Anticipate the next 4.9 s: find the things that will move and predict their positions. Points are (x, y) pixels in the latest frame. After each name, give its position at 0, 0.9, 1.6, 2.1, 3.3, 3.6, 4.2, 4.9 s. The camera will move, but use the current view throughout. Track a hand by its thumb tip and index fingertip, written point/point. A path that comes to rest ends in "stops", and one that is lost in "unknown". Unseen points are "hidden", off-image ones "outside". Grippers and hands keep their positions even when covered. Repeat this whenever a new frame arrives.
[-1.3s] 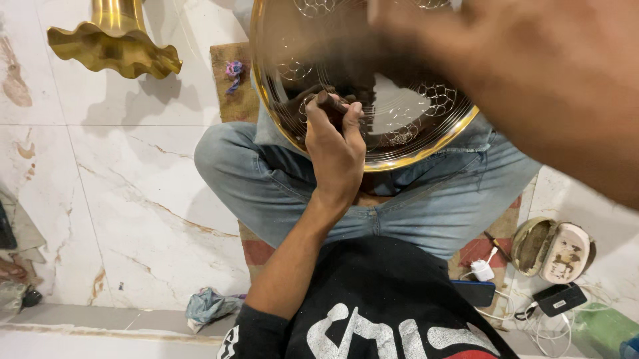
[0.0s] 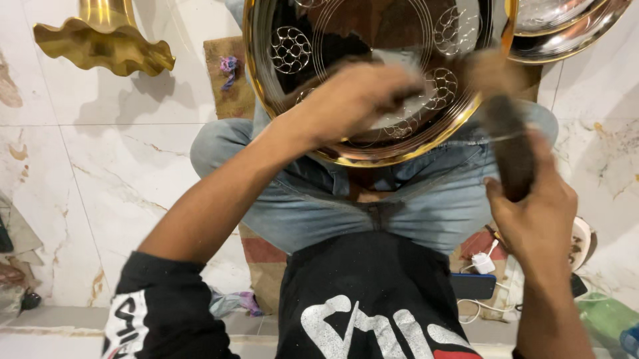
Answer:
round gold-rimmed steel tray: (377, 50) (370, 51) (364, 63) (364, 63) (365, 58) (368, 54) (370, 54) (362, 60)
small metal punch: (404, 94) (402, 102) (332, 108) (335, 100) (409, 144) (409, 103) (408, 108) (332, 93)
long wooden mallet stick: (505, 130) (521, 120) (402, 48) (450, 35) (524, 196) (491, 176) (535, 158) (394, 48)
left hand: (402, 106)/(429, 77) (388, 124)/(415, 89) (353, 116)/(335, 104) (358, 109)/(337, 91) (386, 155)/(423, 141) (391, 125)/(423, 92) (383, 125)/(421, 98) (348, 104)/(332, 80)
right hand: (495, 180)/(540, 136) (484, 159)/(523, 109) (435, 75)/(405, 31) (447, 66)/(453, 20) (455, 202)/(497, 187) (446, 207)/(503, 180) (467, 176)/(533, 141) (458, 79)/(435, 16)

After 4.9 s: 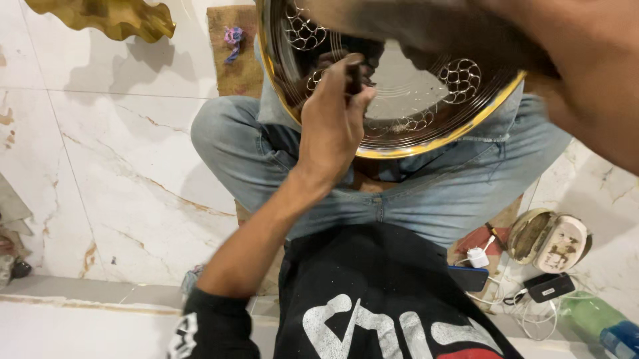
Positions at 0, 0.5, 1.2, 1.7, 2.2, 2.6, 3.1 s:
round gold-rimmed steel tray: (394, 55) (394, 55) (394, 55) (394, 55) (409, 40) (405, 35) (404, 25)
small metal punch: (353, 76) (337, 109) (356, 104) (397, 73) (442, 101) (428, 89) (330, 44)
long wooden mallet stick: (434, 30) (421, 76) (436, 65) (548, 44) (579, 148) (501, 189) (540, 150)
left hand: (370, 89)/(356, 61) (357, 103)/(339, 95) (380, 94)/(359, 79) (405, 93)/(403, 64) (422, 120)/(441, 96) (428, 99)/(459, 76) (372, 57)/(359, 23)
right hand: (501, 70)/outside (472, 84)/(415, 41) (478, 71)/outside (543, 99)/(544, 30) (512, 182)/(566, 145) (475, 214)/(530, 191) (488, 194)/(539, 175)

